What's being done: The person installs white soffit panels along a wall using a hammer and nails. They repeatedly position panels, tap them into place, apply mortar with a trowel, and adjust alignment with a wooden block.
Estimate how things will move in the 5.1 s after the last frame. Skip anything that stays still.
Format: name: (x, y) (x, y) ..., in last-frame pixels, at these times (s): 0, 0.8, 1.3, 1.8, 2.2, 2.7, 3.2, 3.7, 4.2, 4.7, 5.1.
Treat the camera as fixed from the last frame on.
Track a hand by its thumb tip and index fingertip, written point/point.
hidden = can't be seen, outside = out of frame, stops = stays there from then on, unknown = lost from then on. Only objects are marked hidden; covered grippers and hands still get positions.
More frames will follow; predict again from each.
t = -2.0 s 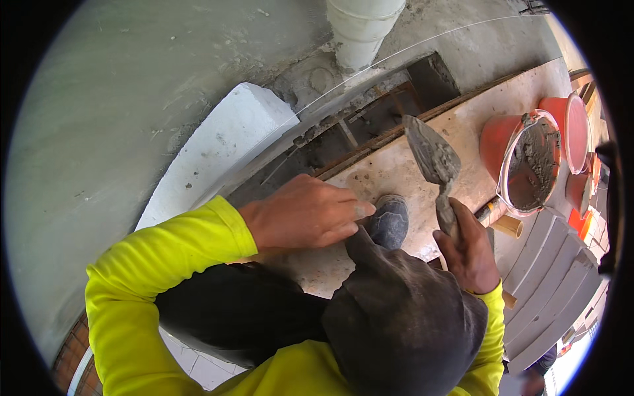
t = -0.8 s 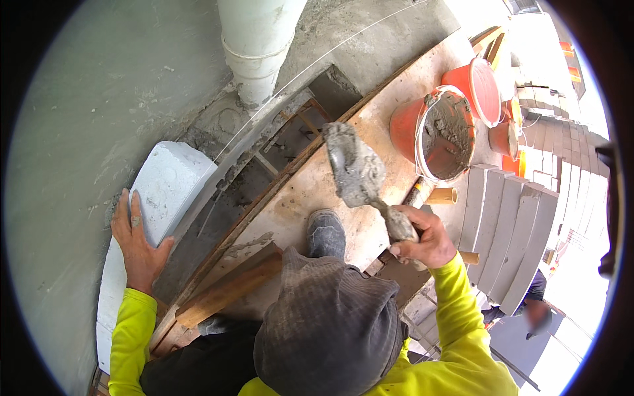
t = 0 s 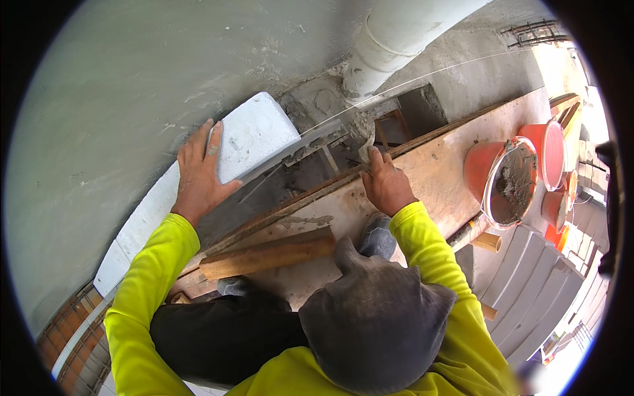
mortar trowel with wooden handle: (365, 135) (344, 138) (319, 118) (446, 202) (526, 210) (324, 139) (332, 135) (313, 124) (316, 132) (305, 139) (288, 167)
left hand: (233, 181)/(219, 122) (236, 184)/(221, 126) (236, 185)/(220, 126) (236, 181)/(220, 124) (232, 179)/(219, 123) (226, 183)/(214, 123) (222, 184)/(217, 124) stops
right hand: (364, 176)/(375, 152) (332, 161)/(342, 157) (314, 143)/(317, 137) (443, 259)/(451, 234) (504, 251)/(521, 230) (332, 167)/(337, 148) (354, 159)/(341, 139) (344, 149)/(333, 133) (341, 158)/(328, 146) (323, 164)/(312, 148) (308, 193)/(300, 184)

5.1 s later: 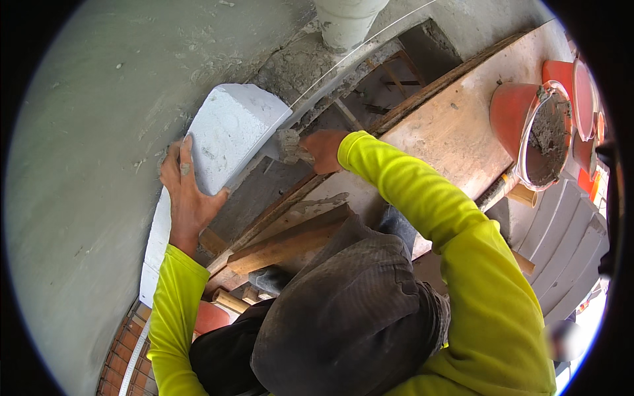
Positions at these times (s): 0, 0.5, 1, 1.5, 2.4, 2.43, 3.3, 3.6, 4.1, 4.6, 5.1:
mortar trowel with wooden handle: (289, 146) (310, 112) (294, 93) (303, 106) (271, 152) (272, 150) (462, 142) (458, 130) (453, 142) stops
red claw hammer: (497, 189) (497, 189) (497, 189) (497, 189) (497, 189) (497, 189) (497, 189) (497, 189) (508, 188) (511, 196) (445, 191)
left hand: (219, 191)/(188, 137) (220, 190)/(189, 136) (220, 189)/(188, 137) (219, 189)/(187, 136) (221, 185)/(187, 132) (222, 186)/(188, 133) (227, 185)/(195, 134) (235, 180)/(194, 132) (228, 176)/(190, 135) (237, 177)/(200, 130) (242, 169)/(208, 129)
right hand: (316, 169)/(308, 159) (324, 134)/(327, 116) (327, 114)/(314, 104) (329, 125)/(309, 110) (290, 170)/(286, 155) (290, 169)/(288, 153) (453, 184)/(469, 175) (447, 157)/(458, 148) (486, 179)/(499, 177) (506, 198)/(502, 202) (437, 224)/(444, 216)

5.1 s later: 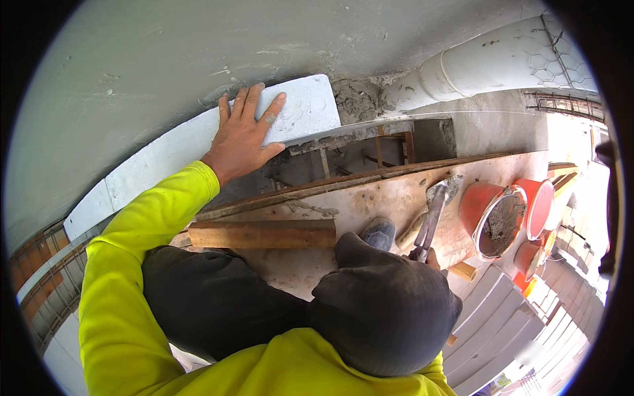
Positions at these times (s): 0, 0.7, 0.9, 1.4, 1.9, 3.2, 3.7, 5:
red claw hammer: (428, 226) (359, 137) (361, 143) (377, 175) (208, 170) (234, 179) (184, 188) (102, 212)
left hand: (277, 145)/(281, 96) (280, 145)/(283, 96) (280, 145)/(283, 94) (165, 154)/(152, 134) (171, 152)/(158, 134) (169, 154)/(154, 134) (173, 153)/(158, 134) (132, 183)/(150, 183)
right hand: (404, 259)/(410, 255) (374, 163)/(388, 155) (379, 172)/(389, 171) (391, 208)/(395, 199) (290, 171)/(299, 151) (288, 186)/(302, 168) (261, 176)/(271, 155) (180, 181)/(167, 155)

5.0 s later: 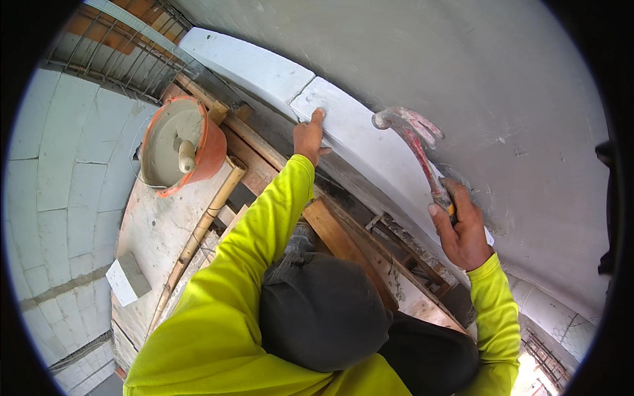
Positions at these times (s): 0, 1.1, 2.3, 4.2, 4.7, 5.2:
red claw hammer: (426, 168) (441, 310) (444, 325) (452, 311) (445, 308) (452, 306)
short wooden block: (347, 251) (347, 251) (344, 263) (500, 246) stops
left hand: (321, 109)/(315, 122) (289, 93)/(286, 99) (323, 238)/(345, 224) (494, 252)/(492, 244) (491, 256)/(491, 249) (492, 255)/(488, 248)
right hand: (433, 214)/(440, 186) (434, 319)/(427, 316) (436, 326)/(434, 325) (448, 310)/(452, 304) (441, 307)/(442, 302) (449, 300)/(448, 299)

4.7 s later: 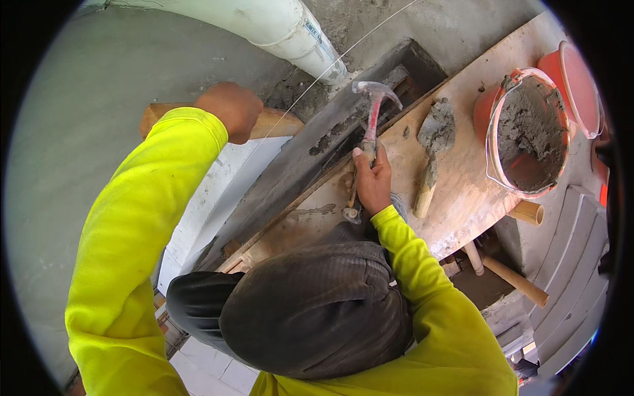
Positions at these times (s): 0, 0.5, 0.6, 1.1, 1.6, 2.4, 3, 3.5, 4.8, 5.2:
red claw hammer: (371, 137) (367, 125) (393, 117) (349, 134) (317, 150) (328, 143) (318, 151) (394, 168) (471, 227) (446, 191)
short wooden block: (223, 120) (223, 120) (221, 121) (221, 121) (223, 121) (221, 122) (225, 123) (191, 131) (426, 14) (426, 14)
left hand: (231, 128)/(234, 121) (230, 127)/(236, 122) (231, 127)/(236, 122) (232, 128)/(235, 121) (234, 129)/(233, 120) (235, 127)/(234, 119) (240, 129)/(240, 122) (171, 168)/(169, 117) (306, 198)/(316, 182) (233, 201)/(201, 160)
right hand: (360, 150)/(362, 141) (351, 137)/(354, 135) (359, 129)/(361, 128) (346, 139)/(349, 138) (318, 156)/(325, 154) (320, 156)/(326, 152) (327, 151)/(329, 149) (386, 189)/(392, 189) (459, 242)/(474, 234) (449, 192)/(458, 180)

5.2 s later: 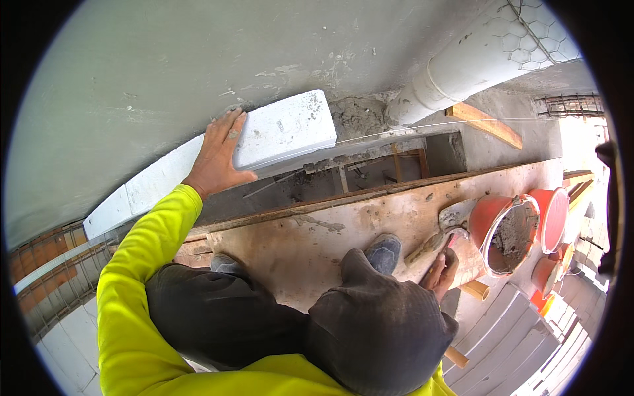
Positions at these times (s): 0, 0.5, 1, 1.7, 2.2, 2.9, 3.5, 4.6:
red claw hammer: (445, 251) (419, 237) stops
left hand: (250, 174)/(250, 113) (253, 174)/(256, 119) (255, 173)/(255, 122) (258, 178)/(256, 123) (266, 168)/(262, 119) (272, 164)/(263, 119) (179, 167)/(167, 153) (164, 175)/(157, 160)
right hand: (437, 253)/(444, 247) (344, 103)/(337, 105) (338, 106)/(329, 105) (338, 108)/(328, 106) (355, 103)/(339, 103) (366, 110)/(357, 104) (367, 131)/(368, 122) (475, 153)/(479, 146)

